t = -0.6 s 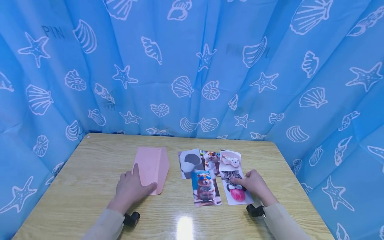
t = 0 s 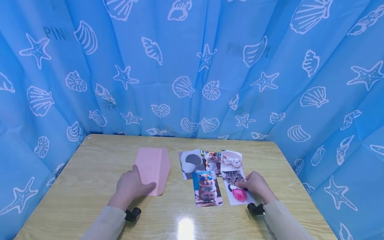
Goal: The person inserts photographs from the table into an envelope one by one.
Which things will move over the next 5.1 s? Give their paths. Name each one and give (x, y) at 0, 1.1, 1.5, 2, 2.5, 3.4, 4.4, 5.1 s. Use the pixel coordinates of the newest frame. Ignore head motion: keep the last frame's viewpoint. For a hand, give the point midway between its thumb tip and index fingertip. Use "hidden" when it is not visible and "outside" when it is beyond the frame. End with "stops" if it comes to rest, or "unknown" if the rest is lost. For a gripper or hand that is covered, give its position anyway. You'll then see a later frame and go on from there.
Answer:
pink envelope: (152, 171) (152, 171) (154, 173) (153, 173) (158, 171) (169, 166) stops
photo of cat with pink toy: (238, 189) (238, 188) (239, 187) (240, 185) (230, 171) (209, 155) (198, 161) (186, 167)
left hand: (148, 177) (146, 178) (144, 182) (141, 181) (146, 178) (158, 172) (161, 174) (164, 174)
right hand: (245, 185) (245, 184) (246, 182) (250, 176) (244, 164) (224, 152) (213, 158) (199, 163)

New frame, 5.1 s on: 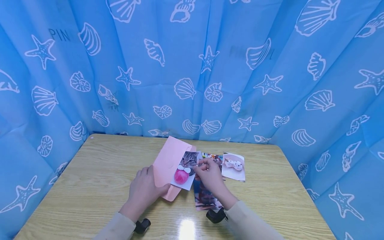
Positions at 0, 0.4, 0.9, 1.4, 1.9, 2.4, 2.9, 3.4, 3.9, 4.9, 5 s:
photo of cat with pink toy: (185, 170) (182, 169) (181, 168) (177, 170) hidden hidden hidden hidden hidden hidden hidden
left hand: (164, 176) (164, 176) (164, 176) (164, 176) (161, 177) (157, 177) stops
right hand: (199, 165) (196, 163) (192, 162) (186, 164) (192, 162) (213, 168) (215, 178) (215, 181) (216, 181) (218, 178) (218, 177)

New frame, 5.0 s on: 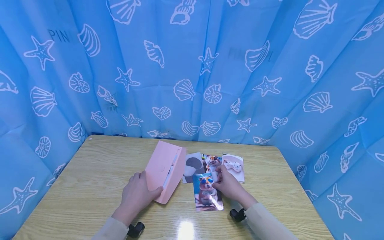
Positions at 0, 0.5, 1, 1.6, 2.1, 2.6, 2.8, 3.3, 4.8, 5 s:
photo of hamster in blue sunglasses: (208, 192) (205, 178) (206, 159) (199, 154) (194, 157) (185, 167) (182, 168) (180, 173) (172, 174) hidden
right hand: (218, 178) (221, 165) (226, 152) (219, 148) (213, 150) (202, 155) (201, 157) (194, 158) (181, 163) (186, 161)

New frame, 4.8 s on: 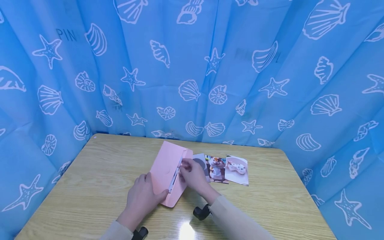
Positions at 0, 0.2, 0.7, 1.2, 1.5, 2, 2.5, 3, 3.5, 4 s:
pink envelope: (170, 173) (168, 172) (164, 174) (164, 175) (163, 175) (164, 175) (164, 176) (163, 173) (162, 170) (164, 168)
photo of white game controller: (237, 170) (237, 170) (237, 170) (237, 170) (238, 171) (238, 170) (237, 170) (239, 170) (240, 165) (225, 154)
left hand: (161, 182) (160, 182) (156, 185) (156, 186) (156, 185) (156, 185) (156, 185) (156, 184) (155, 181) (154, 176)
right hand: (185, 164) (190, 162) (224, 160) (246, 169) (246, 171) (247, 171) (248, 170) (251, 173) (251, 169) (237, 159)

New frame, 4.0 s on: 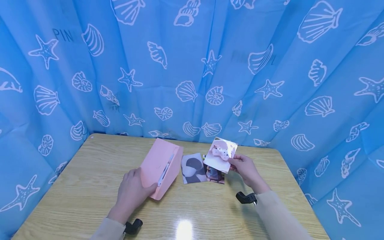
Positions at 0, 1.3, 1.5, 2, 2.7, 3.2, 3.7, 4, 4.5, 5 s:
photo of white game controller: (220, 155) (198, 153) (195, 155) (187, 161) (181, 169) (178, 167) (179, 170) (179, 169) (176, 170) (175, 170)
left hand: (152, 176) (157, 177) (157, 178) stops
right hand: (233, 159) (209, 157) (207, 158) (197, 164) (191, 171) (190, 161) (189, 166) (188, 165) (184, 167) (180, 167)

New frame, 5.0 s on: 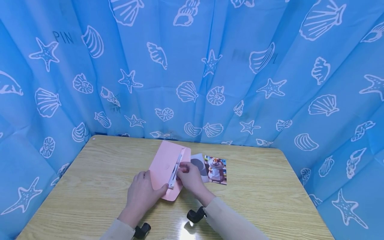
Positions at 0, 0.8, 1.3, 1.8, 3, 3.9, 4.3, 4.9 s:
pink envelope: (169, 170) (167, 170) (161, 169) stops
photo of orange and white hamster: (216, 170) (216, 170) (216, 170) (216, 170) (217, 170) (217, 170) (218, 171) (225, 163)
left hand: (161, 179) (158, 179) (154, 179) stops
right hand: (182, 168) (182, 167) (206, 163) (220, 163) (226, 170) (225, 172) (229, 168) (238, 158)

